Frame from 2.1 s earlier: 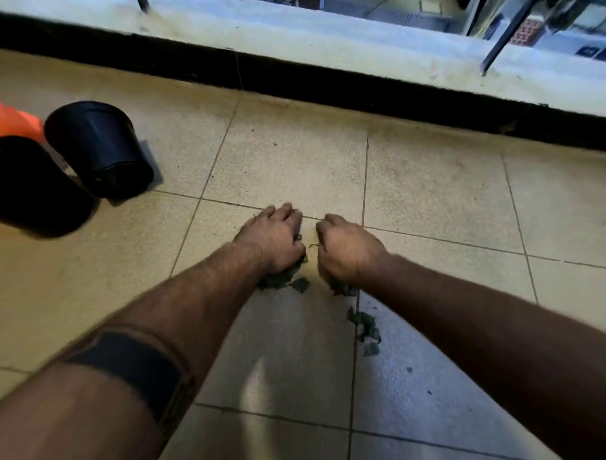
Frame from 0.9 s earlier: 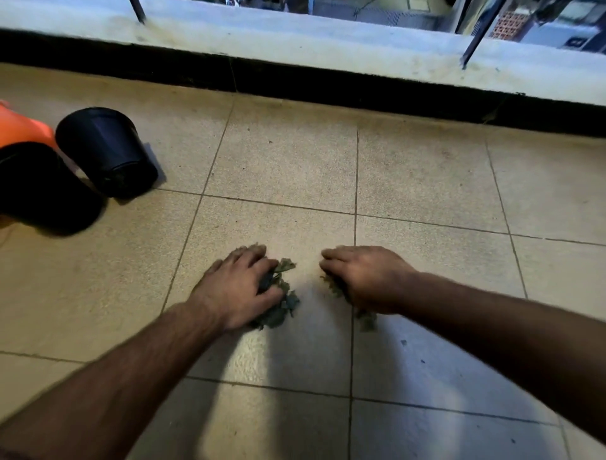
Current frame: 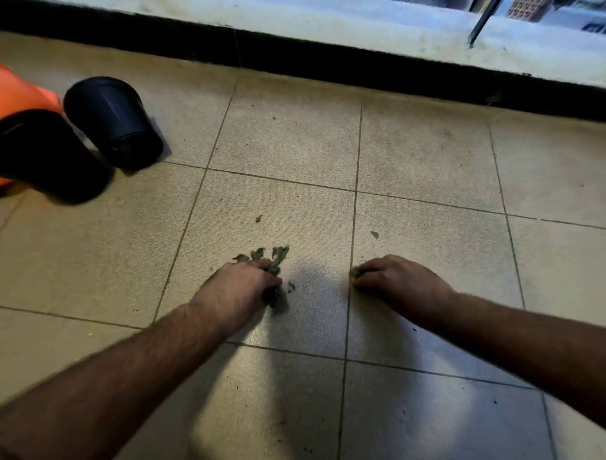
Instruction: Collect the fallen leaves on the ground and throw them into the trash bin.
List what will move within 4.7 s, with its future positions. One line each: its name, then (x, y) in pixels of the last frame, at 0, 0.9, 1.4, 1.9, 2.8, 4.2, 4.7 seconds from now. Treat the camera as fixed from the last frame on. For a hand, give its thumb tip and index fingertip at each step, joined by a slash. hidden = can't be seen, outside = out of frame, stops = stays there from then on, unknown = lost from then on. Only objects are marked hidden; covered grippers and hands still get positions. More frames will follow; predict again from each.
bunch of green leaves: (268, 270) (263, 280) (274, 243) (263, 310) (300, 166) hidden hidden
small bunch of green leaves: (357, 276) (360, 253) (373, 233) (377, 273) (331, 167) hidden hidden
left hand: (268, 288)/(291, 272) (251, 290)/(270, 281) (273, 267)/(274, 246) (250, 335)/(263, 321) (304, 158)/(317, 146) unknown
right hand: (365, 286)/(346, 281) (367, 262)/(358, 260) (375, 242)/(366, 236) (385, 286)/(370, 271) (345, 170)/(332, 160) unknown

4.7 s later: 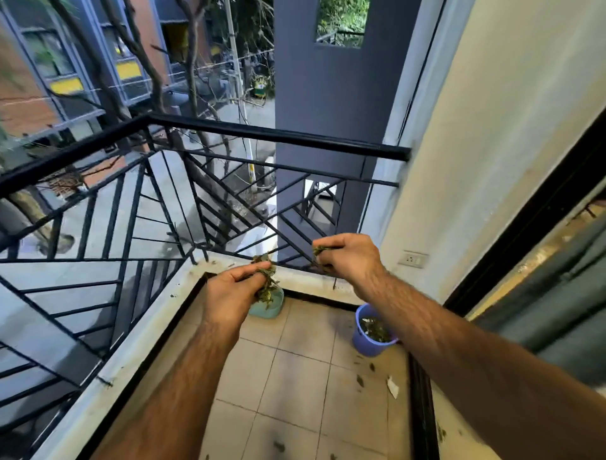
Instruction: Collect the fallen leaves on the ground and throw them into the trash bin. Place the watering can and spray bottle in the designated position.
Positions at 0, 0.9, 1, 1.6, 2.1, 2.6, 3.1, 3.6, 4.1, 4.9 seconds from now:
bunch of green leaves: (265, 285) (358, 249) (367, 244) (399, 253) (394, 279) (377, 318) (383, 315) (383, 315) hidden hidden
small bunch of green leaves: (319, 253) (419, 243) (424, 246) (438, 252) (413, 281) (388, 319) (387, 319) (387, 319) hidden hidden
left hand: (263, 278)/(268, 265) (352, 246)/(357, 238) (361, 241)/(368, 233) (394, 255)/(399, 250) (391, 282)/(394, 279) (375, 318)/(379, 315) (382, 307)/(380, 297) (401, 262)/(389, 242) (399, 251)/(371, 218) (283, 252)/(238, 222)
right hand: (319, 260)/(314, 247) (412, 252)/(413, 240) (419, 254)/(419, 241) (435, 259)/(436, 248) (409, 284)/(408, 277) (386, 317)/(385, 313) (392, 307)/(394, 302) (417, 253)/(425, 251) (422, 234)/(429, 220) (305, 233)/(315, 206)

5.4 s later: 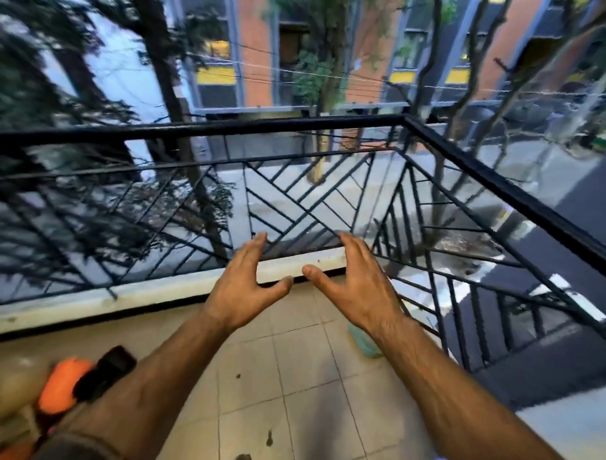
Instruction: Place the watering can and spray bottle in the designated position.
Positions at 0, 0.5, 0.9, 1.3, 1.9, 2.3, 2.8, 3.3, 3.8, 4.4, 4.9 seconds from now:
beige watering can: (19, 381) (19, 381) (19, 381) (19, 381) (19, 381) (19, 381) (19, 381) (19, 381) (19, 381) (11, 389) outside
left hand: (290, 276)/(263, 229) (138, 396)/(57, 372) outside outside outside outside outside outside (34, 427)/(18, 434) (35, 431)/(24, 440) outside
right hand: (308, 265)/(344, 228) (197, 347)/(216, 277) (63, 423)/(88, 328) outside outside outside outside outside (27, 430)/(25, 424) (15, 438)/(22, 438) outside

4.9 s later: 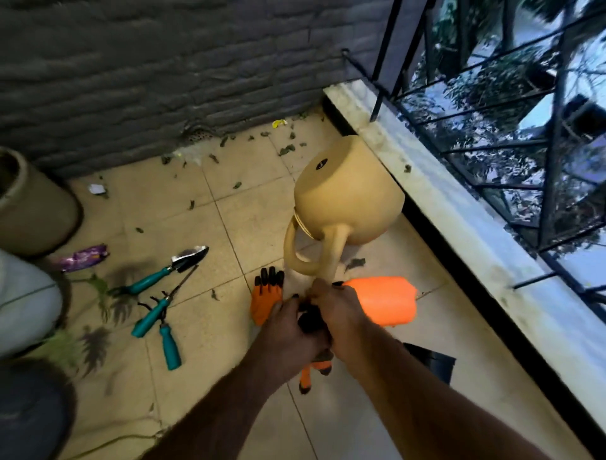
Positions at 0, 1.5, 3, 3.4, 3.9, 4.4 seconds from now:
beige watering can: (347, 194) outside outside outside outside outside
left hand: (334, 327)/(325, 312) outside outside outside outside outside

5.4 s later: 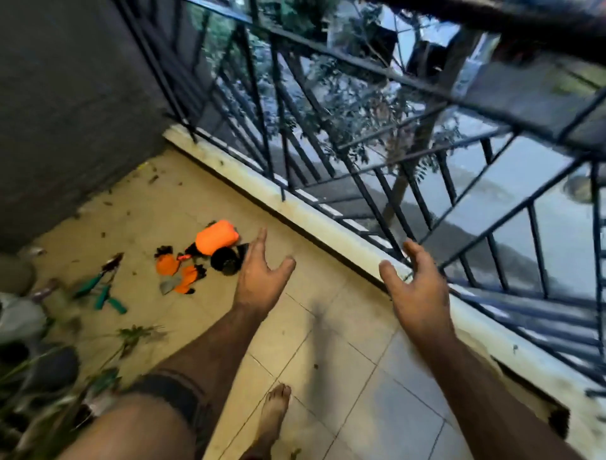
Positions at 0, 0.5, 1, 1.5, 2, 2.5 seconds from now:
left hand: (289, 257)/(260, 229) (143, 258)/(100, 240) (42, 153)/(2, 121) (53, 69)/(9, 44) (30, 97)/(8, 82) (90, 156)/(76, 148)
right hand: (380, 258)/(403, 233) (200, 238)/(219, 192) (71, 121)/(108, 85) (100, 47)/(127, 25) (83, 80)/(106, 62) (146, 149)/(147, 134)

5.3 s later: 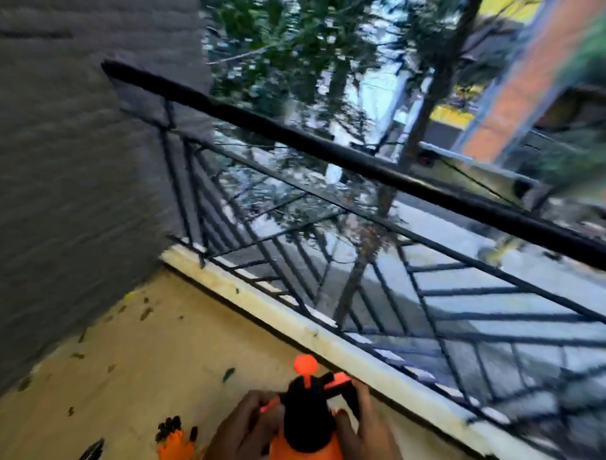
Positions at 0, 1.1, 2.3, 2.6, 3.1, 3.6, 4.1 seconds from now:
orange spray bottle: (307, 432) outside (448, 453) (455, 457) (457, 457) (472, 459) (472, 459)
left hand: (281, 409)/(286, 408) outside outside (423, 442)/(418, 423) (421, 429)/(419, 406) (423, 441)/(417, 407) outside/(383, 430)
right hand: (340, 425)/(332, 397) outside (429, 428)/(428, 438) (439, 431)/(435, 439) (440, 435)/(429, 445) (435, 453)/(451, 439) outside/(501, 451)

